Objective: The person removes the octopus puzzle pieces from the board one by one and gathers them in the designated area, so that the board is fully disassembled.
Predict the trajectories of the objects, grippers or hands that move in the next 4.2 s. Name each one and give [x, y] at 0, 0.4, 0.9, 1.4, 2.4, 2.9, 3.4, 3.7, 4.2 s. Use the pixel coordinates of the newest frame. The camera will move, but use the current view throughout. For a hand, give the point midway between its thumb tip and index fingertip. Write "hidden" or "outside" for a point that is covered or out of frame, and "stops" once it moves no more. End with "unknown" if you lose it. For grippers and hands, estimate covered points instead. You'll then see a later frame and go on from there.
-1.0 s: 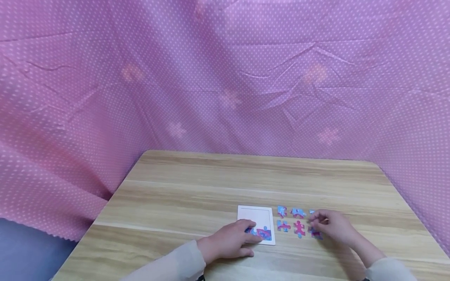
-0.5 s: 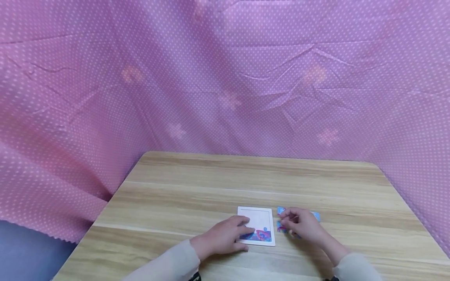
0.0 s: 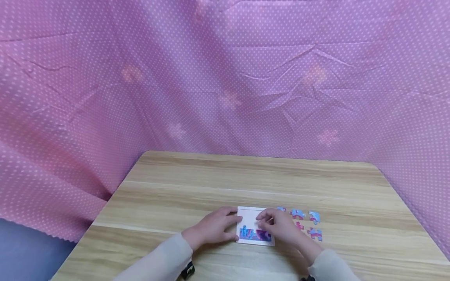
blue puzzle corner piece: [245, 233] [245, 233] [245, 234] [245, 233] [260, 227] [276, 232] [283, 242] stops
right hand: [254, 223] [243, 227] [241, 230] [242, 228] [258, 220] [274, 225] [280, 235] [280, 236] [272, 232]

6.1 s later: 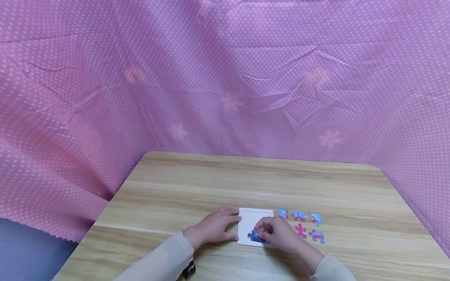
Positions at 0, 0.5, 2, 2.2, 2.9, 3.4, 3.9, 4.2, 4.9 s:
blue and purple puzzle edge piece: [255, 236] [265, 234] [301, 250] stops
pink and purple puzzle corner piece: [267, 236] [267, 236] [267, 236] [267, 236] [267, 236] [267, 236] [267, 235] [267, 235] [277, 235]
right hand: [253, 233] [263, 229] [298, 245] [297, 243] [273, 231] [263, 230] [262, 228] [262, 229] [274, 230]

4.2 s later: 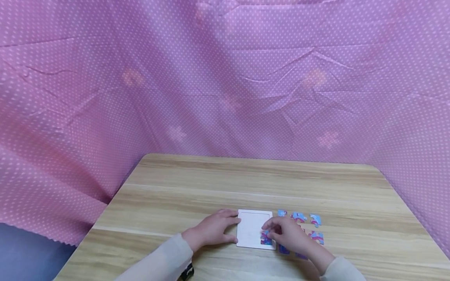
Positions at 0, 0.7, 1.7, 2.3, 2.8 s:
pink and purple puzzle corner piece: [266, 237] [276, 237] [315, 249] [320, 255] [320, 257]
right hand: [261, 232] [273, 232] [309, 242] [314, 248] [315, 247]

